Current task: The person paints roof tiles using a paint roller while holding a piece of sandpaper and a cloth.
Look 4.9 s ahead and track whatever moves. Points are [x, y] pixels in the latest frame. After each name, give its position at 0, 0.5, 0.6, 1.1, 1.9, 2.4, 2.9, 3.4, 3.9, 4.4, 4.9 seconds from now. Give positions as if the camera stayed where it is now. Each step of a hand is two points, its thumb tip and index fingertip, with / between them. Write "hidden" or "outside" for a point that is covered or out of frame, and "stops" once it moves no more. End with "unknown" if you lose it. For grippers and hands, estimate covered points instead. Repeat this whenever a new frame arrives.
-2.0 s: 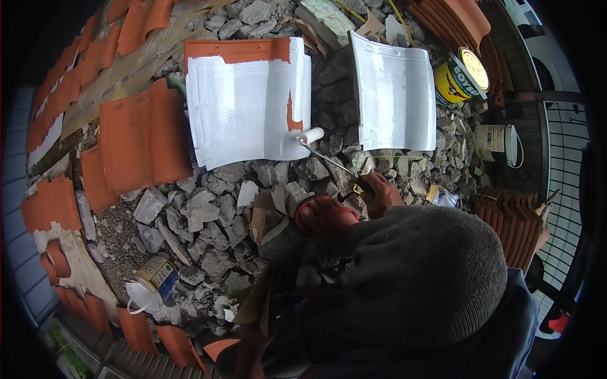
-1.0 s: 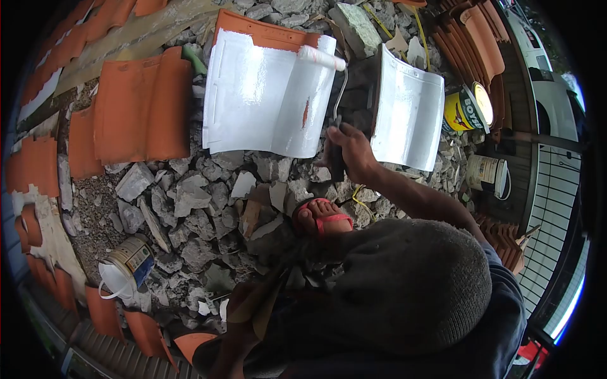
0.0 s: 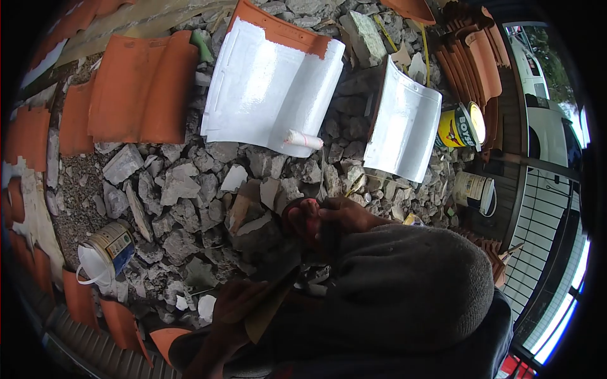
small paint roller: [322, 164] [360, 53] [364, 47] [321, 30] [143, 109] [73, 315] [79, 305] [84, 282] [78, 287] [86, 275] [78, 255]
folded sandpaper sheet with dark cloth: [272, 298] [265, 302] [265, 300] [268, 293] [276, 298] [283, 257] [280, 285] [293, 250] [278, 276] [326, 208] hidden
left hand: [271, 314]/[266, 285] [265, 313]/[256, 289] [264, 315]/[256, 291] [263, 316]/[255, 286] [260, 309]/[258, 300] [283, 262]/[280, 253] [280, 299]/[280, 280] [302, 260]/[295, 237] [282, 296]/[284, 269] [321, 226]/[321, 207] [275, 260]/[274, 248]
right hand: [320, 209]/[318, 213] [395, 96]/[393, 102] [414, 77]/[416, 85] [357, 37]/[369, 38] [236, 121]/[217, 97] [73, 306]/[73, 300] [63, 296]/[63, 288] [75, 273]/[76, 266] [66, 275]/[67, 268] [70, 264]/[71, 256] [72, 244]/[70, 239]

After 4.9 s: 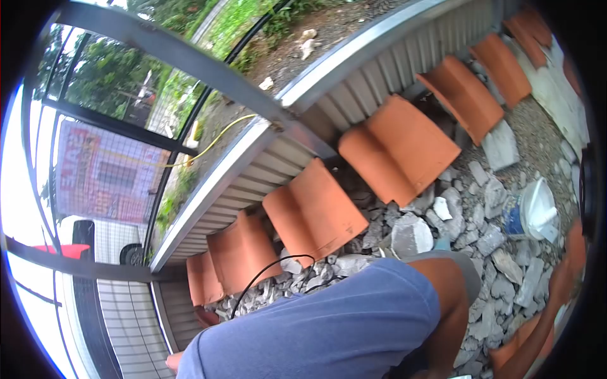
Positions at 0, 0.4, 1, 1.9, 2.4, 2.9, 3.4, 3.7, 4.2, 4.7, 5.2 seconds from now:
small paint roller: [557, 232] [555, 235] [568, 281] outside outside hidden outside outside outside outside outside
left hand: outside outside [417, 371]/[421, 373] [411, 356]/[410, 360] [412, 356]/[416, 360] [416, 355]/[418, 361] [413, 361]/[413, 366] stops
right hand: [561, 255]/[563, 253] [558, 273]/[564, 259] [554, 306]/[548, 302] outside outside unknown

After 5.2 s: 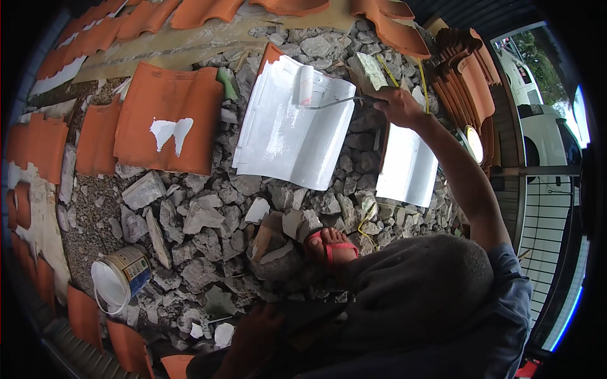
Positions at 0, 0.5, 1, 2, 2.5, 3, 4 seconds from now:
small paint roller: [334, 103] [347, 108] [348, 116] [416, 117] [414, 129] [405, 193] [412, 164]
left hand: [273, 336]/[281, 320] [279, 334]/[287, 319] [283, 329]/[291, 316] [284, 338]/[294, 321] stops
right hand: [378, 104]/[374, 95] [388, 108]/[385, 100] [392, 118]/[391, 111] [426, 143]/[423, 145] [411, 150]/[405, 157] [394, 233]/[392, 242] [406, 200]/[403, 208]

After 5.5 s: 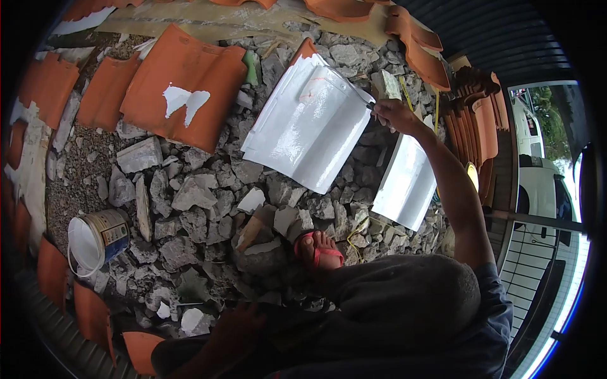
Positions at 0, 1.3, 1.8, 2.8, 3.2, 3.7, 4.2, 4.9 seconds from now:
small paint roller: [340, 87] [375, 122] [363, 118] [338, 92] [339, 73] [381, 118] [342, 69] [360, 80]
folded sandpaper sheet with dark cloth: [289, 325] [298, 323] [297, 317] [293, 312] stops
left hand: [255, 333]/[257, 324] [255, 331]/[268, 317] [260, 325]/[269, 315] [256, 322]/[264, 313] [258, 323]/[267, 314] [258, 325]/[266, 316] [255, 324]/[263, 315] [252, 327]/[268, 308]
right hand: [376, 106]/[377, 117] [407, 132]/[413, 128] [396, 122]/[400, 116] [377, 96]/[380, 89] [381, 86]/[385, 87] [413, 128]/[418, 127] [374, 93]/[377, 95] [383, 112]/[384, 122]

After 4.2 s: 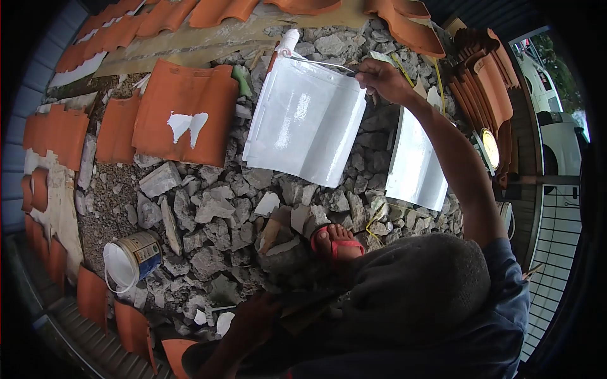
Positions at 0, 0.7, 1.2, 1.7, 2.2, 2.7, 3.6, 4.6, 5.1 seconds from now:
small paint roller: [318, 63] [338, 68] [311, 63] [293, 157] [292, 78] [323, 81] [297, 95] [280, 131] [285, 120]
folded sandpaper sheet with dark cloth: [305, 308] [310, 309] [310, 311] [305, 316] [307, 317] [307, 319] [304, 320] [301, 320] [295, 320]
left hand: [272, 320]/[279, 311] [270, 323]/[284, 304] [275, 324]/[283, 313] [272, 327]/[279, 316] [269, 331]/[278, 316] [269, 333]/[278, 316] [273, 328]/[283, 317] [272, 330]/[274, 320] [270, 329]/[270, 323]
right hand: [356, 77]/[360, 79] [369, 94]/[373, 104] [314, 92]/[310, 103] [298, 194]/[295, 204] [304, 99]/[296, 116] [334, 103]/[321, 120] [309, 114]/[299, 135] [299, 166]/[304, 180] [304, 155]/[305, 170]

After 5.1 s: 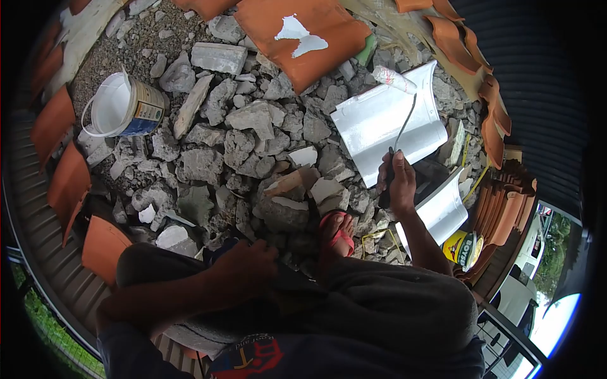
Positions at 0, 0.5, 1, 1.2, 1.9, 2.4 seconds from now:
small paint roller: [408, 116] [391, 139] [400, 174] [410, 185] [461, 183] [461, 164]
folded sandpaper sheet with dark cloth: [289, 284] [292, 288] [297, 289] [299, 294] [296, 282] [297, 273]
left hand: [254, 281]/[258, 273] [253, 278]/[261, 273] [255, 282]/[269, 274] [261, 284]/[276, 277] [267, 281]/[290, 270] [285, 280]/[302, 270]
right hand: [400, 152]/[384, 161] [395, 175]/[391, 189] [407, 210]/[406, 216] [418, 220]/[416, 224] [454, 194]/[438, 198] [455, 166]/[440, 166]

